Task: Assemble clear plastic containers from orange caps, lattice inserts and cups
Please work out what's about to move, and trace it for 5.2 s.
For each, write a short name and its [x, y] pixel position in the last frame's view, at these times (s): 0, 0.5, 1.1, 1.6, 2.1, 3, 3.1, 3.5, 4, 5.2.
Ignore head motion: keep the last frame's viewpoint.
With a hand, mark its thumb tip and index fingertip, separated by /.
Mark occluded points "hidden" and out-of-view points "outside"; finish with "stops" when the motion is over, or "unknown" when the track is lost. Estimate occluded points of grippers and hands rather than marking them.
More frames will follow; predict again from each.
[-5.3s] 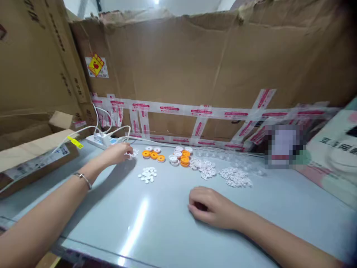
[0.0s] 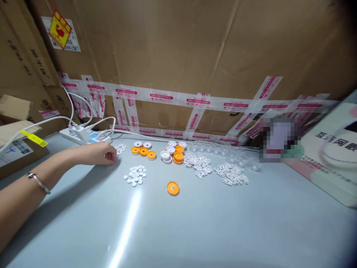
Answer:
orange round cap: [173, 188] [173, 188] [173, 188] [174, 179] stops
small white center gear: [173, 188] [173, 188] hidden hidden hidden hidden hidden hidden hidden [174, 179]
left hand: [112, 161]/[112, 165] [136, 164]/[136, 167] [170, 183]/[171, 186] [169, 175]/[170, 178] [172, 177]/[173, 181] [171, 181]/[174, 180] [172, 181]/[175, 181] [172, 181]/[175, 180] [172, 182]/[175, 181] [144, 161]/[148, 164]

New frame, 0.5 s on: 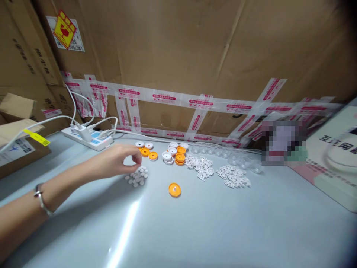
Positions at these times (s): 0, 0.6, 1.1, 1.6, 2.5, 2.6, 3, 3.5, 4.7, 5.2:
orange round cap: [175, 190] [175, 190] [175, 181] [176, 182] [176, 180] stops
small white center gear: [175, 190] hidden hidden hidden hidden hidden hidden hidden [175, 180] [175, 179]
left hand: [137, 165]/[137, 168] [172, 185]/[172, 187] [170, 177]/[171, 180] [173, 179]/[174, 182] [173, 183]/[175, 182] [173, 183]/[176, 182] [173, 182]/[176, 182] [173, 183]/[176, 182] [145, 162]/[148, 165] [151, 166]/[153, 171]

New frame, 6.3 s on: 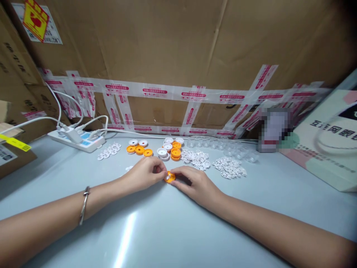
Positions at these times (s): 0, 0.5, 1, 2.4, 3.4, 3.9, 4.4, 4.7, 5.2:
left hand: [167, 172]/[165, 177] [165, 185]/[169, 181] [163, 182]/[170, 183] [175, 173]/[171, 169] [169, 185]/[170, 178] [170, 185]/[171, 177] [169, 186]/[171, 178] [168, 186]/[170, 178] [172, 182]/[170, 172]
right hand: [172, 182]/[168, 177] [173, 181]/[170, 176] [172, 182]/[170, 177] [176, 179]/[171, 175] [174, 181]/[167, 178] [180, 173]/[173, 173] [183, 178]/[172, 182] [178, 180]/[172, 167] [171, 185]/[175, 165]

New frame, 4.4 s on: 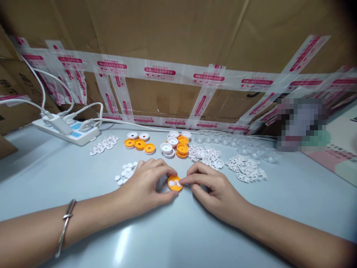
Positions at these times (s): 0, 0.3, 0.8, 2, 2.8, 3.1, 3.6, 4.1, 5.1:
orange round cap: [175, 183] [175, 184] [181, 181] [184, 178] [188, 176] [190, 176] [189, 184] [190, 184] [191, 186]
small white center gear: [175, 183] [175, 184] [180, 180] [183, 178] [187, 175] [189, 175] hidden hidden hidden
small white disc: [171, 183] [172, 184] [176, 181] [179, 180] [182, 176] [184, 175] hidden hidden hidden
small white disc: [179, 184] [179, 184] [185, 179] [187, 177] [191, 175] [193, 174] [191, 183] [191, 182] hidden
white round housing: [166, 148] [166, 148] [166, 148] [167, 143] [174, 165] [176, 166] [179, 176] [181, 177] [183, 185]
left hand: [175, 192]/[177, 181] [174, 192]/[176, 181] [180, 188]/[178, 175] [172, 145]/[168, 138] [177, 159]/[181, 157] [176, 173]/[184, 160] [181, 185]/[184, 172] [183, 188]/[183, 176] [192, 197]/[185, 188]
right hand: [194, 182]/[179, 187] [188, 185]/[180, 168] [181, 194]/[184, 166] [182, 189]/[181, 170] [186, 185]/[187, 169] [187, 185]/[191, 169] [185, 197]/[187, 179] [186, 197]/[187, 178] [185, 198]/[191, 180]

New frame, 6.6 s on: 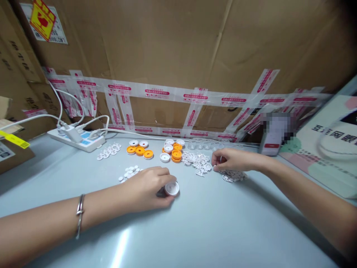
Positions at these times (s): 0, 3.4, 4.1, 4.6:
white lattice insert: hidden hidden [213, 165] [197, 164]
left hand: [172, 196]/[177, 190] [171, 167]/[169, 170] [172, 169]/[169, 170] [172, 168]/[173, 166]

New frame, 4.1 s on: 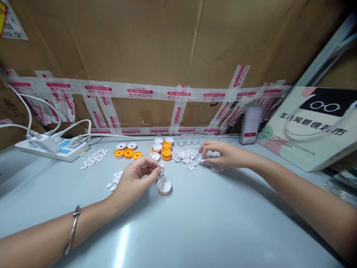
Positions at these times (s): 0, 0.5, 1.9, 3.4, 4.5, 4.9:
white lattice holder: [161, 169] [163, 165] [168, 176] [171, 178] [165, 168] [166, 169]
white lattice insert: [200, 159] [184, 160] [171, 176] [174, 178] [170, 167] [171, 168]
left hand: [161, 169]/[158, 170] [160, 168]/[162, 166] [166, 176]/[167, 175] [168, 182]/[168, 180] [163, 171]/[161, 171] [163, 171]/[162, 172]
right hand: [202, 161]/[204, 162] [185, 162]/[184, 158] [172, 177]/[169, 173] [172, 181]/[175, 177] [188, 160]/[190, 160] [189, 171]/[186, 167]

